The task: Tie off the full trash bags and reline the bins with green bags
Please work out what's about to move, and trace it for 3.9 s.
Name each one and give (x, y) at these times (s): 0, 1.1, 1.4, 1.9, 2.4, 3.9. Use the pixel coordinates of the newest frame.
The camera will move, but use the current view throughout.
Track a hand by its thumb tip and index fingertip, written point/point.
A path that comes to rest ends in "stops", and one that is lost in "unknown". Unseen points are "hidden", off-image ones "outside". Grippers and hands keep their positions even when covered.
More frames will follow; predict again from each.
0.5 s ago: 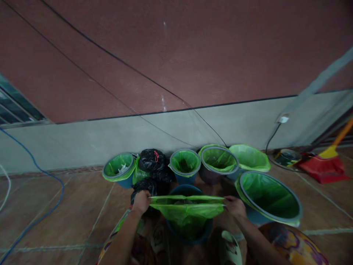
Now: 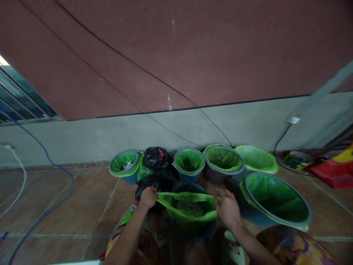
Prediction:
left hand: (155, 196)/(157, 195) (178, 211)/(179, 212) (179, 195)/(180, 189) (180, 192)/(181, 193) (165, 197)/(160, 192) (189, 180)/(188, 177)

